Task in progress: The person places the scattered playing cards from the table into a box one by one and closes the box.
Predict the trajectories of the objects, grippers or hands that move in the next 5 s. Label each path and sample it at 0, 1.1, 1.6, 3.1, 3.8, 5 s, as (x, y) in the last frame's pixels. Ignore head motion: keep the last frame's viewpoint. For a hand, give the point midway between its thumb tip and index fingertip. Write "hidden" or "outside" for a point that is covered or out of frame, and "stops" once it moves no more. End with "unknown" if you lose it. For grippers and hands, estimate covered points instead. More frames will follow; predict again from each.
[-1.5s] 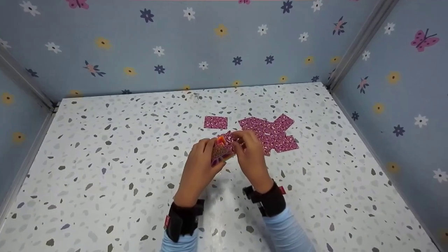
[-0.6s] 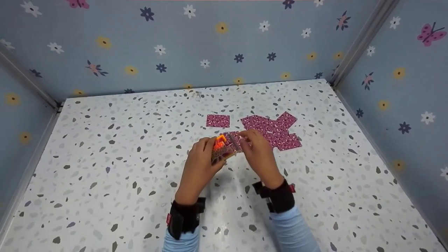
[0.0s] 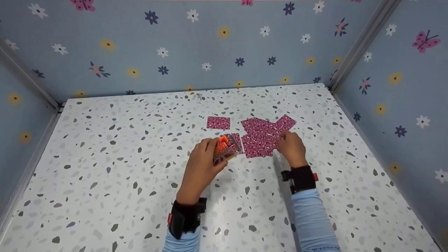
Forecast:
pink patterned playing card: hidden hidden hidden (283, 147) (282, 136) (248, 136)
right hand: (275, 136) (282, 136) (282, 140) (287, 138) (282, 128) (251, 129)

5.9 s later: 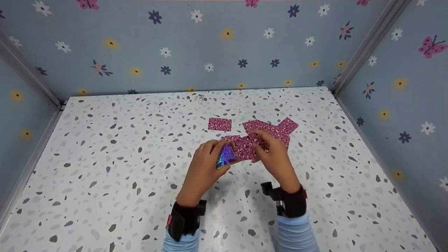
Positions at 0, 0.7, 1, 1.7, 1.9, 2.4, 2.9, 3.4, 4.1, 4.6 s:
pink patterned playing card: (256, 153) (256, 153) (256, 153) (256, 153) (256, 153) (256, 153) (256, 153) (254, 151) (246, 160) (243, 162)
right hand: (246, 136) (246, 137) (241, 140) (233, 141) (232, 140) (260, 133) (260, 142) (256, 148) (241, 159) (240, 155)

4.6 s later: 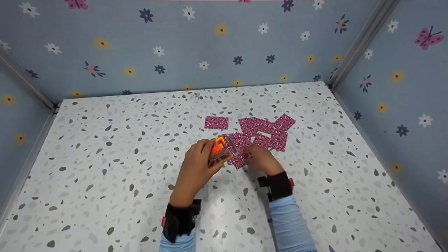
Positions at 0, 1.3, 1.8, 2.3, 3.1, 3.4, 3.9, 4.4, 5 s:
pink patterned playing card: (239, 160) (237, 159) (244, 142) (246, 133) (239, 144) (237, 146) (236, 145) (234, 147) (233, 148)
right hand: (237, 154) (236, 155) (245, 134) (251, 125) (242, 136) (241, 138) (240, 137) (234, 139) (231, 139)

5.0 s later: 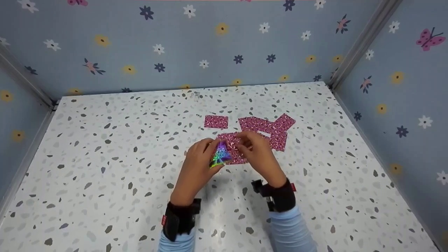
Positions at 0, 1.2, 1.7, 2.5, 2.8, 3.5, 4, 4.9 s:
pink patterned playing card: (237, 159) (237, 159) (236, 158) (235, 159) (232, 162) (233, 165) (235, 167) (241, 175)
right hand: (231, 138) (238, 140) (238, 148) (236, 151) (231, 152) (227, 155) (230, 158) (238, 158)

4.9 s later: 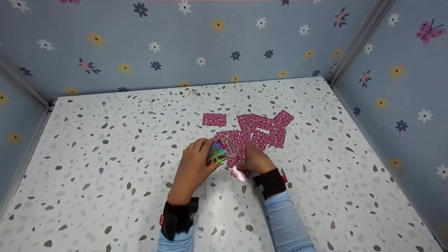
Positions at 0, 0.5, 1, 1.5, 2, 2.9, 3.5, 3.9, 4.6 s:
pink patterned playing card: (240, 173) (239, 163) (247, 141) (243, 134) (239, 138) (237, 143) (235, 143) (235, 143) (231, 144)
right hand: (236, 155) (240, 145) (248, 129) (248, 123) (242, 128) (239, 133) (238, 131) (239, 132) (229, 137)

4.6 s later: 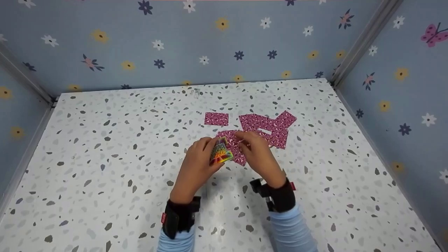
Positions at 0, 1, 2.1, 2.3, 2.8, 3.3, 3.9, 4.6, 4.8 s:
pink patterned playing card: (240, 158) (240, 158) (240, 157) (240, 157) (240, 155) (242, 155) (243, 146) (248, 135) (251, 126)
right hand: (231, 136) (229, 137) (241, 144) (240, 145) (241, 146) (247, 147) (243, 136) (251, 124) (255, 121)

